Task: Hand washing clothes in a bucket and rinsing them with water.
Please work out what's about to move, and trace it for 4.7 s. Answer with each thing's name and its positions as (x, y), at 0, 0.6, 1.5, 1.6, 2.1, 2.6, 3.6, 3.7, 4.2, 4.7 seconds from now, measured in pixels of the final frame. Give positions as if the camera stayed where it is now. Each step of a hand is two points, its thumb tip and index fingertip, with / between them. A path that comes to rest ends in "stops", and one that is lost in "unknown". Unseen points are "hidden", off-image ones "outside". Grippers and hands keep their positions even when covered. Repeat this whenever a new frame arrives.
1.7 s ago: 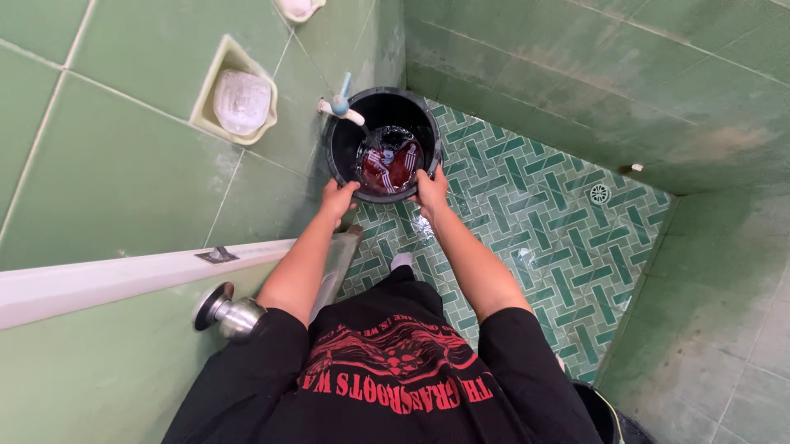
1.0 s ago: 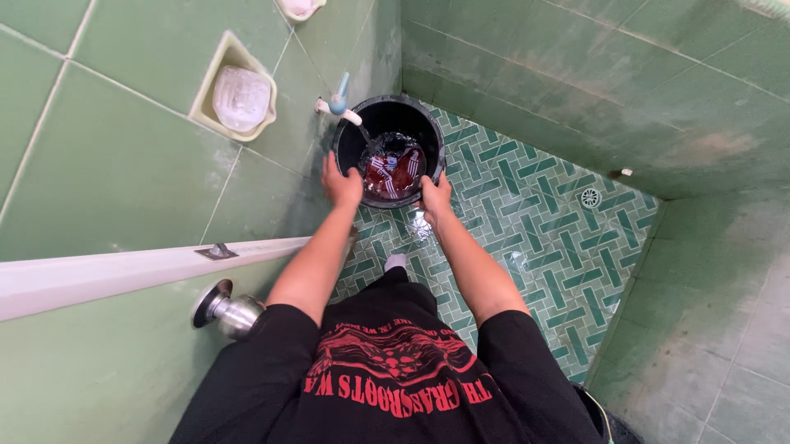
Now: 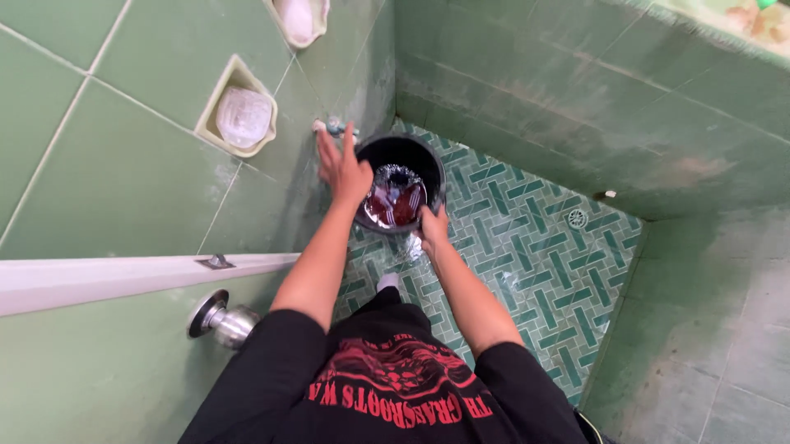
black plastic bucket with clothes: (396, 184) (430, 249) (454, 340) (450, 339) (395, 315) (392, 293) (412, 298) (418, 296) (425, 271) (425, 234)
small translucent plastic detergent tub: (243, 116) (243, 116) (243, 116) (243, 116) (243, 116) (243, 116) (532, 293) (538, 296) (528, 292) (499, 249)
blue tap handle: (341, 128) (346, 159) stops
left hand: (362, 163)/(348, 122) (391, 253)/(391, 247) (403, 361)/(406, 351) (400, 360)/(401, 352) (357, 357)/(354, 345) (353, 330)/(351, 314) (384, 334)/(378, 320) (391, 334)/(385, 322) (401, 296)/(399, 293) (406, 250)/(403, 242)
right hand: (421, 207)/(425, 198) (457, 287)/(460, 275) (520, 392)/(519, 364) (522, 390)/(525, 362) (478, 335)/(479, 311) (282, 207)/(263, 171) (518, 325)/(524, 298) (524, 328)/(530, 303) (519, 320)/(522, 297) (488, 273)/(494, 254)

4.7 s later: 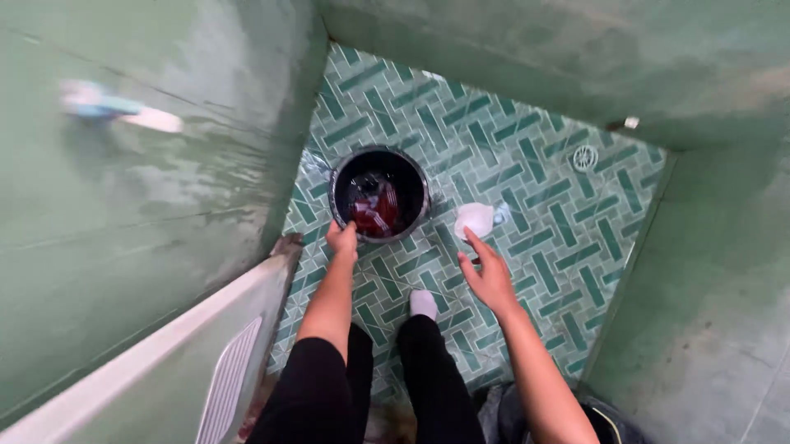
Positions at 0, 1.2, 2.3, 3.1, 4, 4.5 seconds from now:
small translucent plastic detergent tub: (474, 221) (519, 400) outside outside outside (140, 375)
left hand: (354, 221)/(349, 211) (403, 335)/(401, 295) outside (243, 386)/(172, 353) (232, 375)/(160, 318) (211, 352)/(152, 304)
right hand: (461, 258)/(467, 229) (500, 391)/(500, 372) outside (249, 429)/(233, 372) outside/(211, 391) (366, 243)/(373, 248)

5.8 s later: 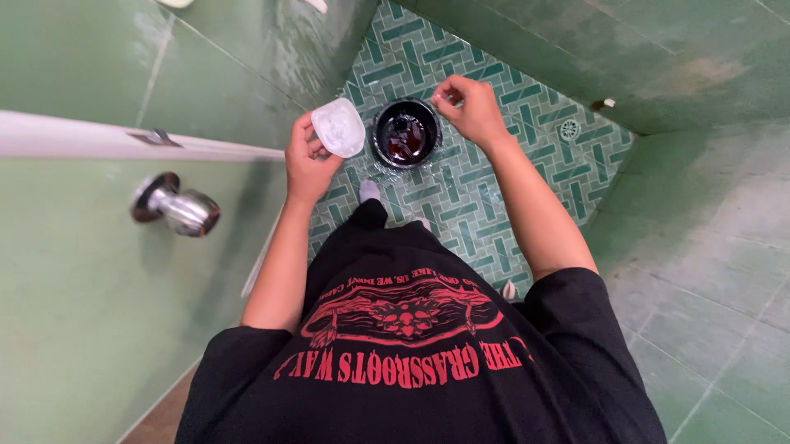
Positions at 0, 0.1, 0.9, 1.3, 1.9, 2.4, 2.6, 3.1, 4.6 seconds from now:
small translucent plastic detergent tub: (338, 127) (360, 133) (407, 130) (372, 54) (319, 30) (315, 31) (316, 33) (331, 33) (454, 134)
left hand: (348, 146)/(321, 110) (365, 154)/(340, 118) (407, 148)/(387, 108) (307, 27)/outside outside outside outside (280, 2)/outside (451, 162)/(451, 115)
right hand: (434, 98)/(439, 96) (434, 110)/(437, 105) (423, 137)/(433, 90) (382, 49)/(398, 35) (329, 25)/(344, 24) (322, 27)/(338, 23) (323, 28)/(338, 25) (343, 30)/(356, 29) (441, 179)/(440, 135)

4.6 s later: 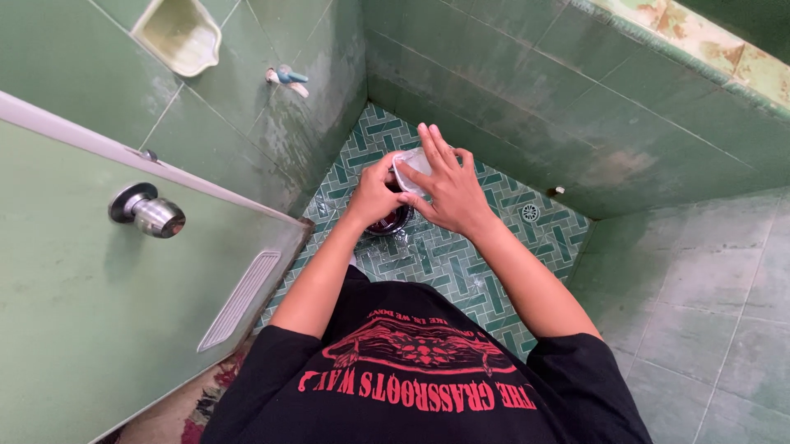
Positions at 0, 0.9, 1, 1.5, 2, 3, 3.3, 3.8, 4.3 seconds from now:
small translucent plastic detergent tub: (413, 170) (361, 156) (356, 153) (334, 146) (335, 132) (331, 142) (340, 142) (350, 143) (375, 157)
left hand: (411, 194)/(411, 155) (364, 175)/(359, 137) (357, 170)/(348, 133) (338, 162)/(331, 127) (337, 148)/(330, 115) (330, 160)/(326, 122) (339, 161)/(335, 123) (352, 162)/(346, 124) (380, 178)/(367, 140)
right hand: (399, 199)/(398, 163) (353, 186)/(364, 148) (343, 180)/(358, 145) (319, 176)/(317, 142) (329, 162)/(340, 141) (332, 185)/(318, 147) (349, 177)/(334, 133) (344, 191)/(336, 153) (385, 199)/(382, 167)

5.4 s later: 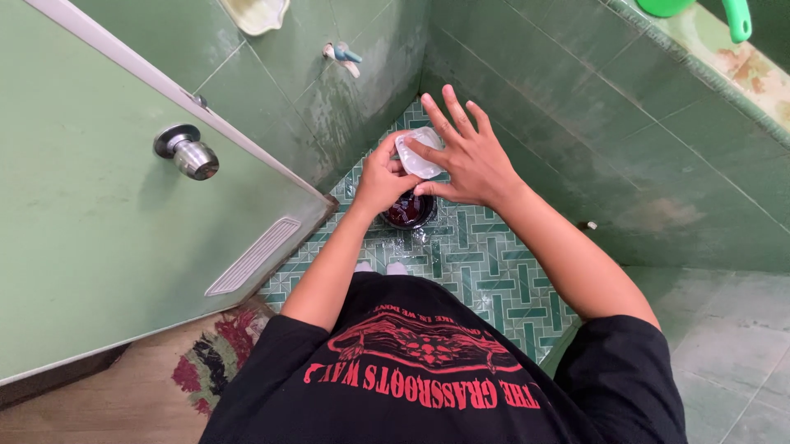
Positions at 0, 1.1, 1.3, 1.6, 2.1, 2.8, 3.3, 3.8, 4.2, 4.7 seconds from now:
small translucent plastic detergent tub: (421, 153) (413, 147) (407, 151) (373, 149) (357, 154) (348, 155) (378, 157) (392, 159) (391, 155) (394, 148)
left hand: (423, 174)/(415, 133) (412, 169)/(409, 126) (401, 169)/(403, 126) (370, 168)/(373, 127) (350, 170)/(361, 133) (345, 173)/(345, 136) (379, 174)/(371, 142) (393, 173)/(388, 144) (393, 168)/(385, 141) (395, 160)/(387, 131)
right hand: (413, 195)/(405, 142) (406, 179)/(404, 135) (396, 180)/(387, 139) (379, 171)/(369, 139) (349, 184)/(350, 162) (361, 191)/(347, 167) (447, 217)/(450, 189) (478, 221)/(485, 195) (474, 214)/(481, 184) (457, 207)/(463, 179)

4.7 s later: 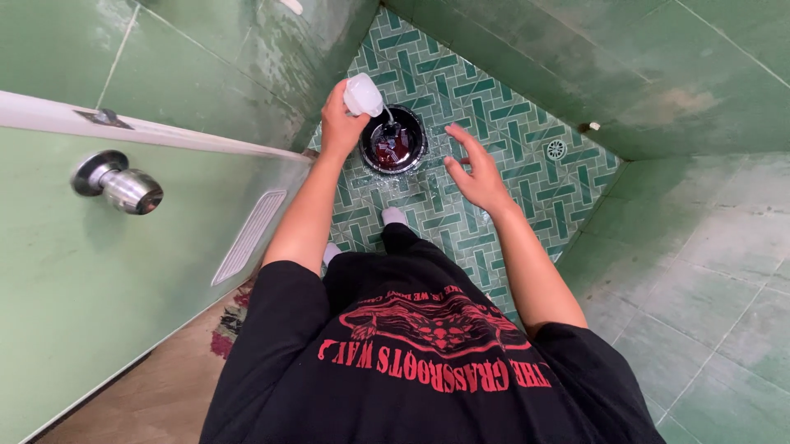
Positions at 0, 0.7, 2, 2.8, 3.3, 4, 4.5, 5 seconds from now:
small translucent plastic detergent tub: (363, 96) (367, 86) (383, 96) (404, 109) (383, 125) (321, 113) (308, 102) (322, 106)
left hand: (367, 111)/(351, 78) (368, 102)/(355, 65) (372, 106)/(383, 79) (391, 115)/(406, 96) (387, 144)/(375, 100) (320, 130)/(312, 87) (306, 119)/(298, 74) (320, 124)/(311, 82)
right hand: (446, 161)/(448, 128) (428, 160)/(421, 133) (449, 180)/(443, 157) (453, 192)/(448, 167) (416, 165)/(419, 149) (338, 148)/(323, 117) (331, 132)/(308, 99) (348, 130)/(330, 108)

